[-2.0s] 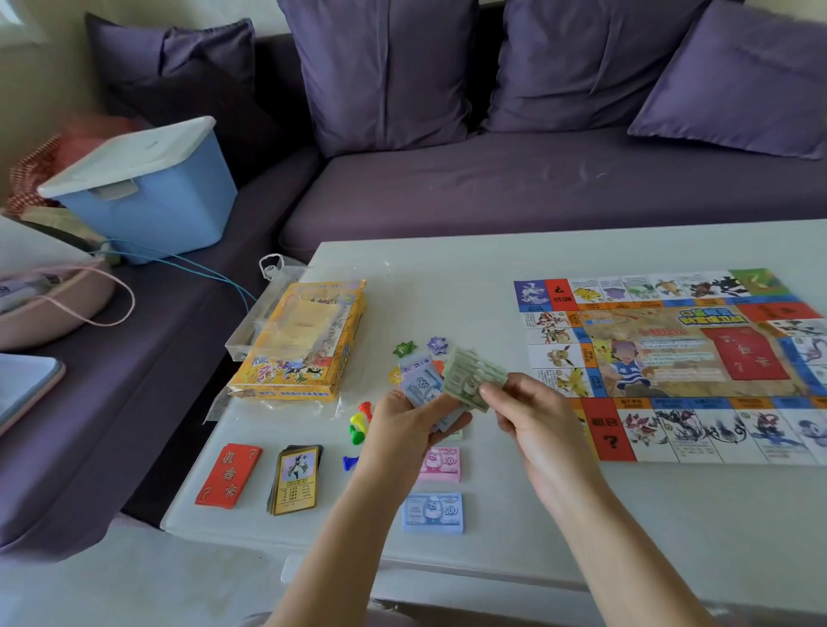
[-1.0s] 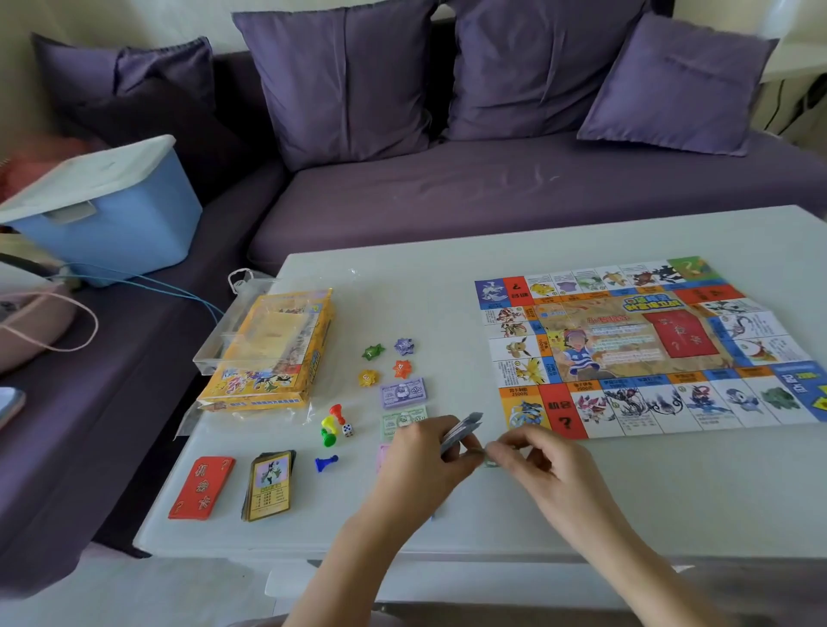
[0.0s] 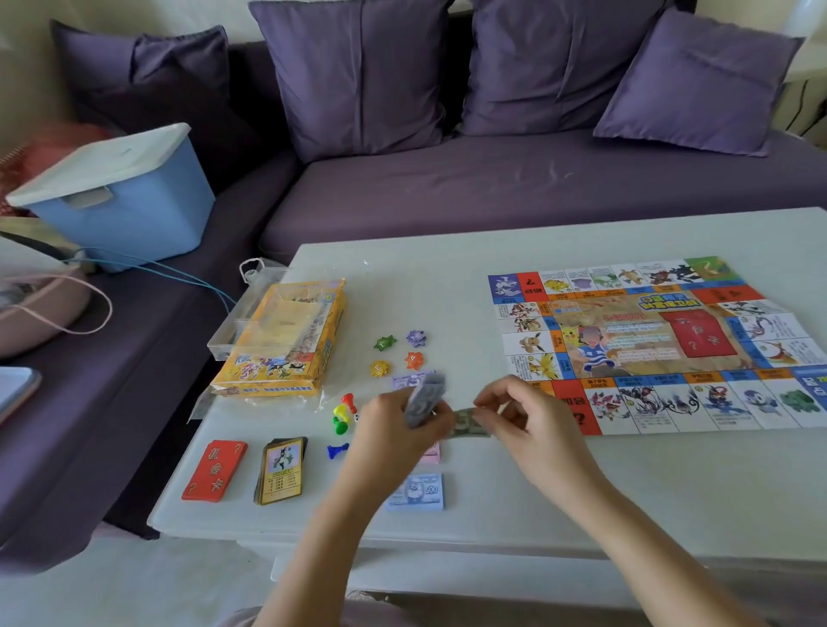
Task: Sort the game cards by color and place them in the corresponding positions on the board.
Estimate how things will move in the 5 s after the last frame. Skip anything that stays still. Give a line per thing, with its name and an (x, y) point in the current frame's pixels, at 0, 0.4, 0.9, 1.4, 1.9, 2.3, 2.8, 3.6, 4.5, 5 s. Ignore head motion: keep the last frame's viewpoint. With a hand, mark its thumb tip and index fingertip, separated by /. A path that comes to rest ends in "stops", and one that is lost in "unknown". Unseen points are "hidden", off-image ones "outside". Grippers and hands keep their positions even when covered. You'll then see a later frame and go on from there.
stack of mixed-color play money: (424, 398) (347, 389) (349, 402) (342, 395) (403, 417) (407, 412) (396, 404) (396, 404) (403, 396) (393, 410)
green play money bills: (467, 423) (414, 406) stops
blue play money bills: hidden hidden hidden hidden hidden (429, 404) (430, 411) (450, 406) (455, 388) (452, 422)
left hand: (449, 414)/(437, 424) (357, 397)/(375, 406) (362, 401)/(381, 410) (360, 392)/(380, 395) (431, 424)/(432, 425) (412, 407)/(432, 405) (417, 432)/(424, 399) (406, 414)/(412, 394) (427, 405)/(436, 384) (423, 435)/(422, 422)
right hand: (473, 416)/(474, 411) (421, 394)/(424, 389) (420, 399)/(421, 398) (422, 381)/(424, 384) (407, 397)/(414, 406) (438, 392)/(437, 384) (439, 409)/(441, 407) (462, 398)/(466, 397) (454, 399)/(452, 405) (463, 425)/(457, 412)

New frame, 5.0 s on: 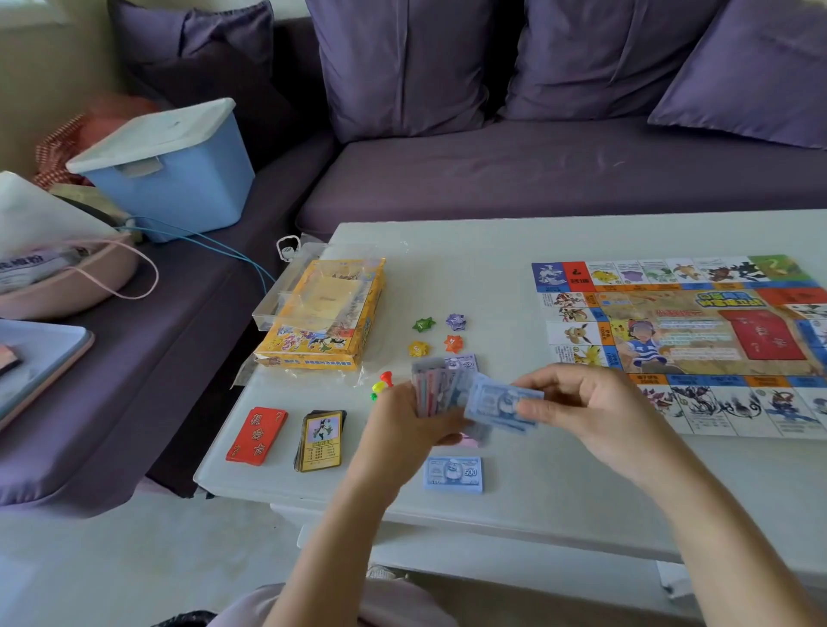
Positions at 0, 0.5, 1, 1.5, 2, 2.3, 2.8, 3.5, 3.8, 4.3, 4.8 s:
stack of mixed-color play money: (441, 389) (507, 415) (519, 394) (533, 397) (521, 402) (541, 412) (535, 412) (520, 404) (436, 404) (390, 432) (400, 433)
blue play money bills: (503, 405) (556, 445) (581, 388) (582, 395) (589, 443) (596, 446) (576, 447) (566, 431) (491, 440) (452, 469) (453, 470)
left hand: (470, 416)/(470, 403) (530, 437)/(529, 433) (547, 402)/(548, 393) (575, 405)/(571, 401) (546, 398)/(555, 420) (612, 426)/(555, 440) (556, 414)/(546, 425) (544, 425)/(548, 430) (466, 428)/(471, 428) (409, 454)/(405, 471) (419, 456)/(412, 472)
right hand: (514, 409)/(509, 395) (563, 440)/(562, 440) (590, 416)/(575, 404) (578, 418)/(568, 405) (612, 451)/(602, 447) (602, 453)/(591, 447) (590, 458)/(585, 451) (579, 427)/(589, 420) (512, 430)/(520, 425) (469, 459)/(479, 457) (471, 478)/(485, 467)

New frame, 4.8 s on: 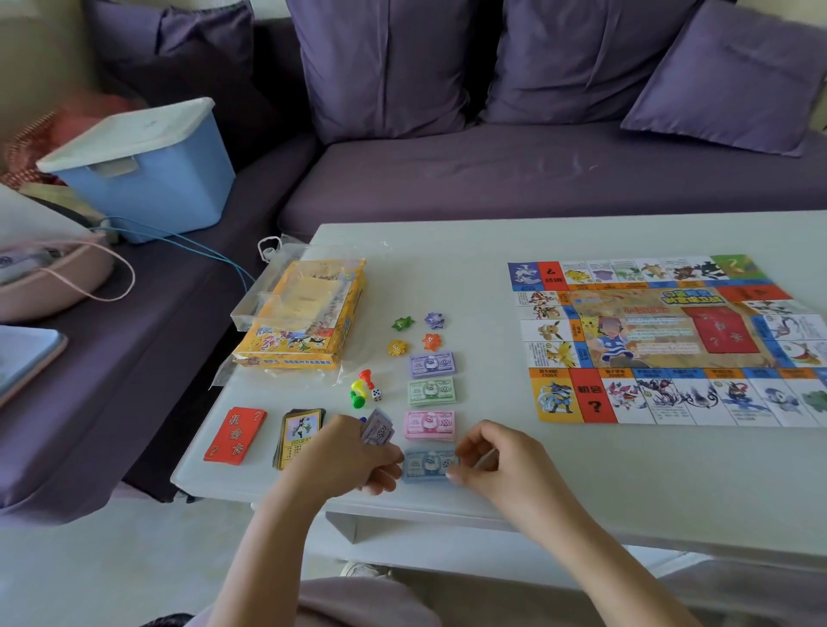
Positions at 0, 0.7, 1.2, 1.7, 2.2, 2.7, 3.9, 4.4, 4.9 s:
stack of mixed-color play money: (377, 429) (399, 422) (403, 392) (374, 363) (377, 356) (380, 355) (379, 343) (409, 376) (421, 381)
purple play money bill: hidden (404, 427) (429, 386) (449, 340) (431, 358) (431, 365) hidden hidden hidden
pink play money bills: hidden hidden hidden hidden hidden hidden (413, 338) (449, 381) (496, 363)
left hand: (396, 452)/(389, 468) (404, 401)/(419, 410) (429, 415)/(441, 392) (385, 359)/(395, 356) (382, 354)/(390, 349) (385, 355)/(392, 351) (414, 353)/(415, 348) (427, 385)/(437, 373) (436, 390)/(438, 371)
right hand: (446, 471)/(459, 460) (428, 407)/(441, 397) (424, 394)/(427, 370) (450, 326)/(451, 323) (433, 350)/(446, 344) (440, 370)/(445, 345) (415, 357)/(426, 359) (458, 372)/(459, 374) (497, 361)/(486, 368)

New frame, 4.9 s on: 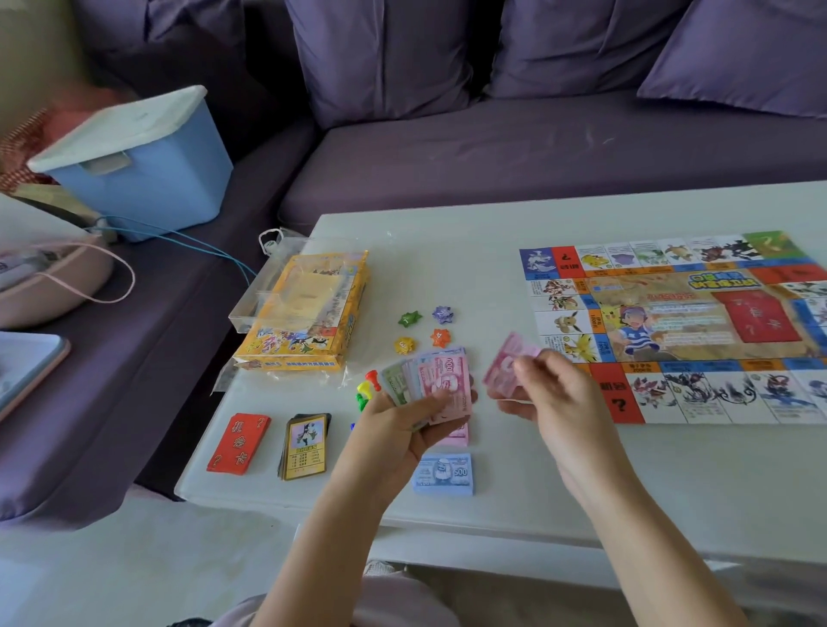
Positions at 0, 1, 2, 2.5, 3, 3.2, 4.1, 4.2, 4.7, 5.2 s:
stack of mixed-color play money: (430, 385) (431, 388) (436, 376) (491, 395) (502, 404) (426, 376) (378, 410) (379, 411) (381, 398) (424, 415)
pink play money bills: (512, 365) (487, 406) (478, 355) (549, 424) (560, 436) (541, 433) (440, 427) stops
left hand: (447, 395)/(449, 373) (462, 408)/(470, 388) (468, 375)/(471, 359) (507, 393)/(531, 385) (515, 402)/(543, 400) (439, 375)/(465, 377) (390, 416)/(407, 420) (389, 415)/(408, 420) (410, 405)/(419, 398) (425, 405)/(455, 399)
right hand: (512, 362)/(501, 370) (494, 390)/(494, 386) (490, 366)/(486, 370) (568, 432)/(567, 426) (563, 442)/(562, 437) (546, 432)/(546, 431) (454, 415)/(444, 413) (452, 413)/(444, 406) (427, 380)/(434, 382) (473, 369)/(456, 378)

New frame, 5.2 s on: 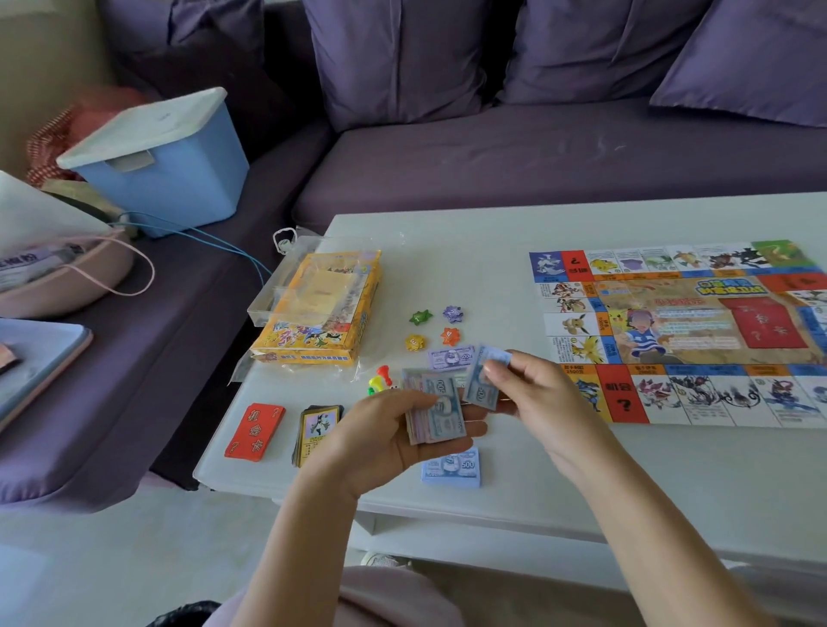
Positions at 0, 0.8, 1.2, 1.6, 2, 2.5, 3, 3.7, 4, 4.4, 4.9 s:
stack of mixed-color play money: (434, 407) (432, 395) (465, 400) (494, 394) (513, 405) (387, 403) (386, 417) (384, 424) (378, 402) (388, 397) (379, 390)
blue play money bills: (486, 376) (515, 392) (512, 422) (567, 429) (566, 432) (476, 438) (448, 465) stops
left hand: (435, 397)/(465, 393) (463, 404)/(454, 396) (502, 421)/(490, 411) (513, 400)/(526, 414) (529, 414)/(547, 431) (408, 401)/(426, 420) (397, 432)/(411, 453) (399, 433)/(413, 455) (391, 404)/(411, 419) (401, 400)/(421, 415) (395, 386)/(417, 399)
right hand: (483, 365)/(466, 373) (516, 383)/(512, 380) (507, 413)/(514, 411) (579, 442)/(575, 431) (578, 435)/(577, 426) (484, 435)/(490, 426) (448, 477)/(451, 439) (434, 475)/(434, 452) (461, 428)/(455, 410) (440, 433)/(442, 413) (428, 424)/(439, 407)

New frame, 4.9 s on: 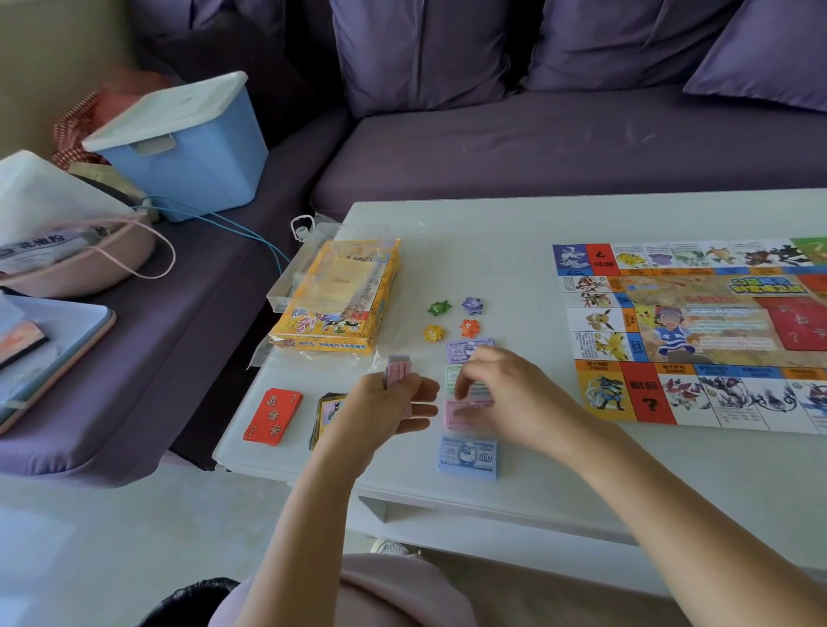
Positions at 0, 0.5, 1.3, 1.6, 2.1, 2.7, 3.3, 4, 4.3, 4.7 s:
stack of mixed-color play money: (398, 380) (461, 392) (460, 354) (457, 361) (445, 351) (450, 361) (413, 390) stops
pink play money bills: hidden hidden (495, 377) (492, 380) (489, 345) (494, 352) (474, 403) stops
left hand: (414, 377)/(436, 391) (501, 415)/(491, 425) (465, 369)/(484, 369) (467, 380)/(479, 373) (472, 354)/(478, 359) (475, 361)/(489, 351) (417, 388)/(438, 394) stops
right hand: (447, 415)/(458, 399) (460, 383)/(455, 367) (510, 371)/(513, 367) (511, 362)/(513, 365) (514, 359)/(514, 368) (497, 361)/(495, 372) (474, 404)/(484, 396) (479, 424)/(482, 411) (480, 427)/(479, 414) (465, 424)/(472, 414)

